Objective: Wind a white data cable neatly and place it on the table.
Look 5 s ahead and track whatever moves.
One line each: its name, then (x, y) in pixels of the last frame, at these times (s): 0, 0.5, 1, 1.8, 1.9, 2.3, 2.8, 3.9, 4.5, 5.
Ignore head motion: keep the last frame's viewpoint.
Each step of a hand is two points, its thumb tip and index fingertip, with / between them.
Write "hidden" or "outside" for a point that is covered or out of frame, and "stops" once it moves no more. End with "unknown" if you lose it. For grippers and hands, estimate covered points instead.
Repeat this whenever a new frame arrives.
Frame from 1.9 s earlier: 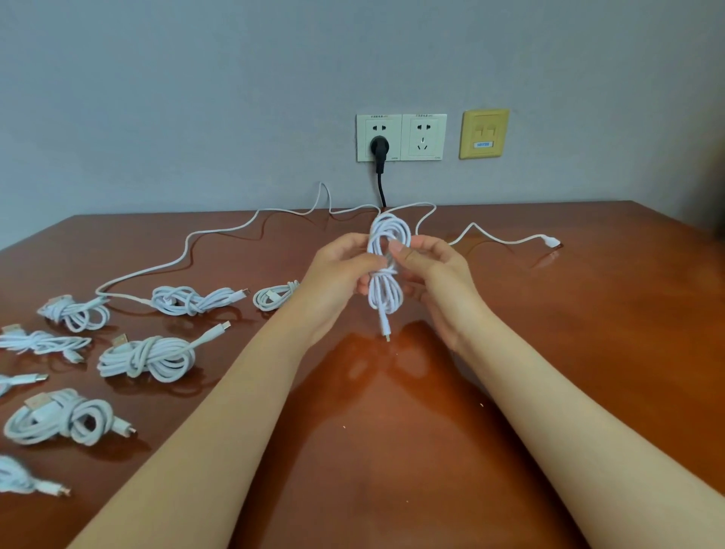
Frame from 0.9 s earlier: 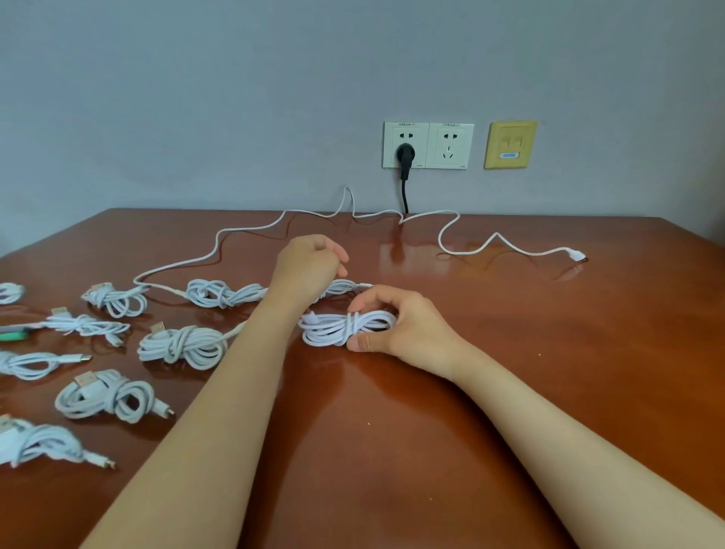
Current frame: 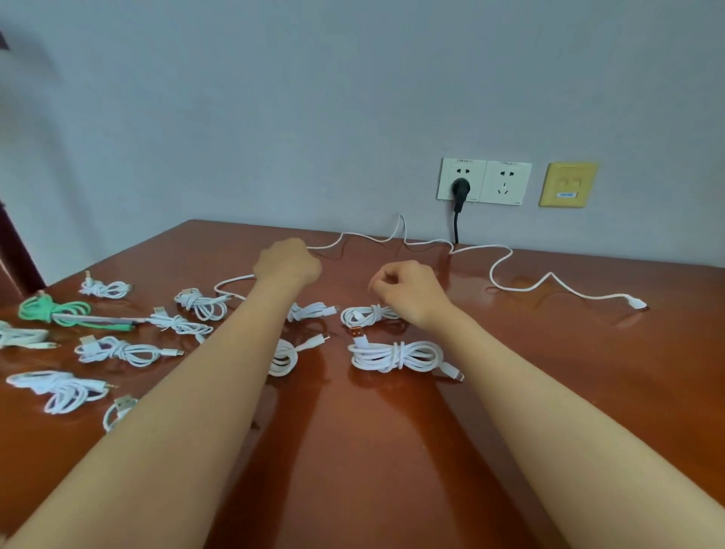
long white data cable: (402, 235) (401, 234) (399, 234) (484, 247) (480, 250) (476, 260) (462, 262) (448, 275) (450, 281) (446, 285)
left hand: (302, 262)/(300, 262) (262, 276)/(262, 272) (328, 227)/(341, 205) (425, 218)/(441, 198) (440, 244)/(460, 223) (471, 268)/(491, 294) (408, 250)/(430, 267) (470, 271)/(492, 316) (480, 280)/(486, 319) (470, 295)/(484, 317)
right hand: (377, 285)/(368, 293) (350, 297)/(343, 308) (400, 254)/(397, 213) (521, 235)/(516, 241) (526, 243)/(515, 253) (499, 301)/(497, 329) (454, 323)/(451, 332) (448, 321)/(468, 308) (492, 302)/(498, 313) (496, 308)/(475, 301)

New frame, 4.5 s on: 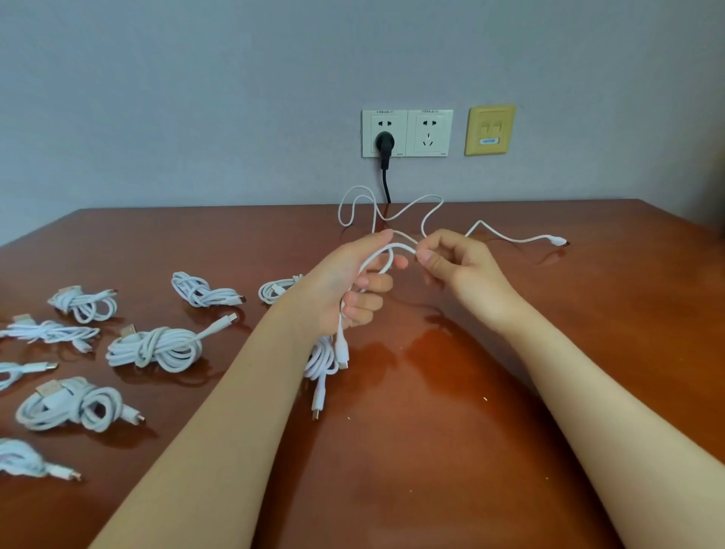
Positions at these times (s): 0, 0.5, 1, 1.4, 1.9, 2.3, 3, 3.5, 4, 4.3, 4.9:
long white data cable: (379, 240) (377, 244) (374, 235) (374, 235) (357, 248) (339, 270) (348, 277) (388, 280) (376, 286) (374, 304) (361, 244)
left hand: (396, 228)/(406, 269) (390, 247)/(404, 268) (380, 228)/(400, 241) (385, 231)/(398, 258) (342, 211)/(362, 229) (320, 202)/(336, 220) (348, 213)/(367, 241) (407, 216)/(422, 290) (399, 215)/(411, 302) (439, 269)/(429, 298) (380, 227)/(399, 241)
right hand: (413, 251)/(418, 262) (417, 258)/(394, 253) (398, 254)/(389, 258) (392, 264)/(387, 275) (387, 270)/(391, 279) (390, 266)/(396, 262) (362, 290)/(365, 284) (361, 304)/(408, 255) (390, 258)/(380, 273) (396, 255)/(390, 270) (419, 250)/(414, 267)

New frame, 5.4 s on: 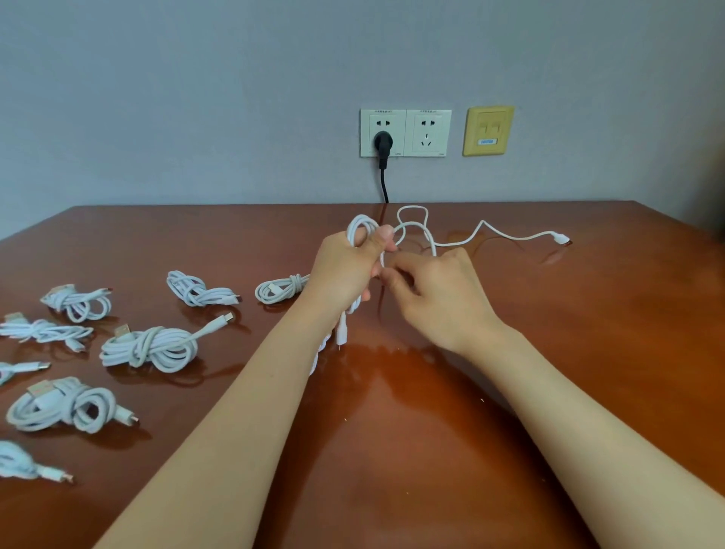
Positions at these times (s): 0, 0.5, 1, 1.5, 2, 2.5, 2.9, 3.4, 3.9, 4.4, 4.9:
long white data cable: (362, 238) (361, 263) (323, 264) (342, 277) (378, 291) (380, 307) (367, 277) (367, 239) (361, 234) (381, 236) (366, 232)
left hand: (387, 220)/(398, 248) (361, 216)/(379, 241) (300, 196)/(319, 219) (345, 205)/(359, 233) (396, 213)/(392, 292) (447, 315)/(427, 318) (396, 243)/(407, 267) (383, 228)/(402, 244) (367, 223)/(388, 240) (395, 227)/(414, 249) (371, 219)/(383, 247)
right hand: (387, 265)/(383, 282) (381, 265)/(379, 259) (389, 274)/(382, 281) (360, 273)/(360, 277) (363, 298)/(396, 244) (401, 292)/(393, 287) (409, 251)/(403, 267) (399, 251)/(399, 273) (382, 263)/(388, 286) (385, 270)/(392, 306) (373, 273)/(365, 284)

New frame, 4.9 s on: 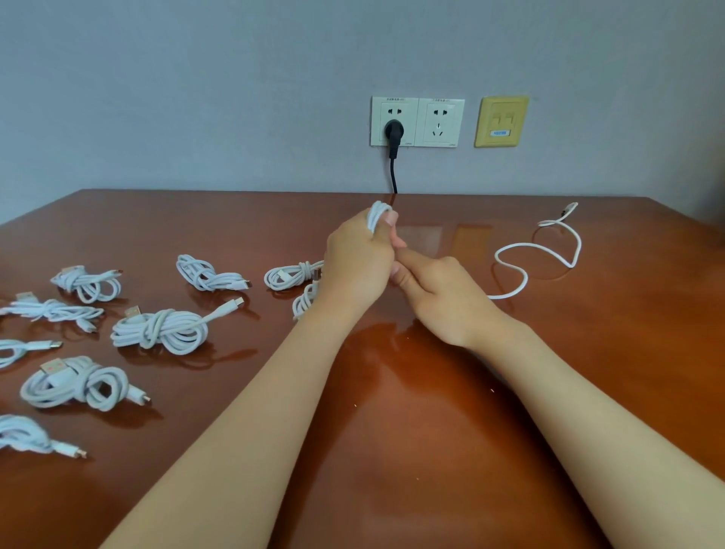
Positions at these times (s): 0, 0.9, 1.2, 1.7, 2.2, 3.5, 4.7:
long white data cable: (378, 220) (351, 260) (357, 252) (350, 255) (380, 261) (378, 261) (376, 244)
left hand: (383, 207)/(396, 235) (344, 197)/(362, 219) (346, 179)/(365, 212) (346, 189)/(363, 221) (378, 183)/(392, 256) (395, 228)/(421, 251) (377, 223)/(395, 236)
right hand: (384, 261)/(375, 272) (398, 258)/(396, 259) (420, 256)/(413, 256) (400, 275)/(394, 277) (370, 265)/(406, 234) (422, 228)/(422, 230) (400, 254)/(400, 262)

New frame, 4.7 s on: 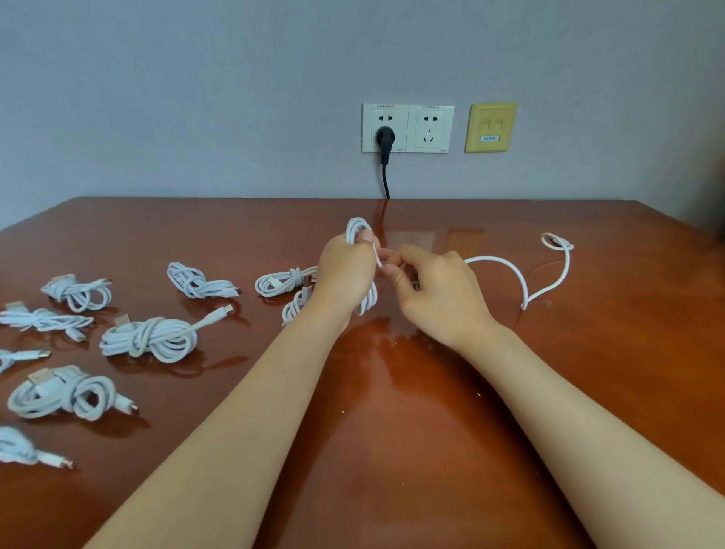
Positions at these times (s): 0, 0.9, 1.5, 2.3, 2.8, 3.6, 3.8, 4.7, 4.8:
long white data cable: (365, 251) (348, 269) (369, 283) (364, 272) (362, 266) (353, 263) (355, 265) (378, 286) (376, 288)
left hand: (366, 230)/(383, 243) (340, 229)/(353, 238) (403, 217)/(390, 268) (415, 240)/(416, 264) (387, 225)/(405, 244) (354, 207)/(360, 228) (359, 209)/(367, 232) (371, 195)/(402, 274) (376, 193)/(407, 274)
right hand: (388, 260)/(388, 268) (403, 262)/(404, 273) (360, 285)/(408, 240) (417, 245)/(412, 244) (391, 260)/(383, 282) (379, 289)/(387, 301) (372, 299)/(382, 312) (375, 258)/(409, 244) (375, 258)/(413, 242)

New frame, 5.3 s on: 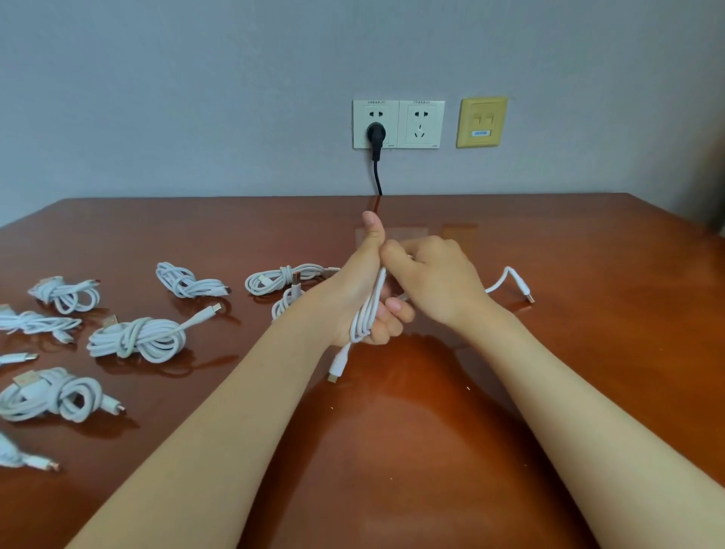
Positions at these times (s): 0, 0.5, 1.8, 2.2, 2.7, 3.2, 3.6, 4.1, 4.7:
long white data cable: (369, 303) (413, 279) (393, 258) (415, 310) (390, 239) (355, 230) (363, 247) (399, 294) (409, 221)
left hand: (377, 201)/(406, 290) (416, 242)/(438, 296) (394, 272)/(404, 282) (406, 317)/(412, 337) (386, 256)/(398, 272) (355, 241)/(358, 254) (365, 261)/(359, 257) (389, 301)/(388, 286) (400, 239)/(406, 233)
right hand: (382, 240)/(404, 286) (426, 219)/(450, 251) (422, 216)/(417, 242) (396, 246)/(394, 257) (386, 256)/(400, 291) (367, 266)/(376, 279) (370, 258)/(373, 255) (384, 287)/(401, 267) (415, 231)/(412, 255)

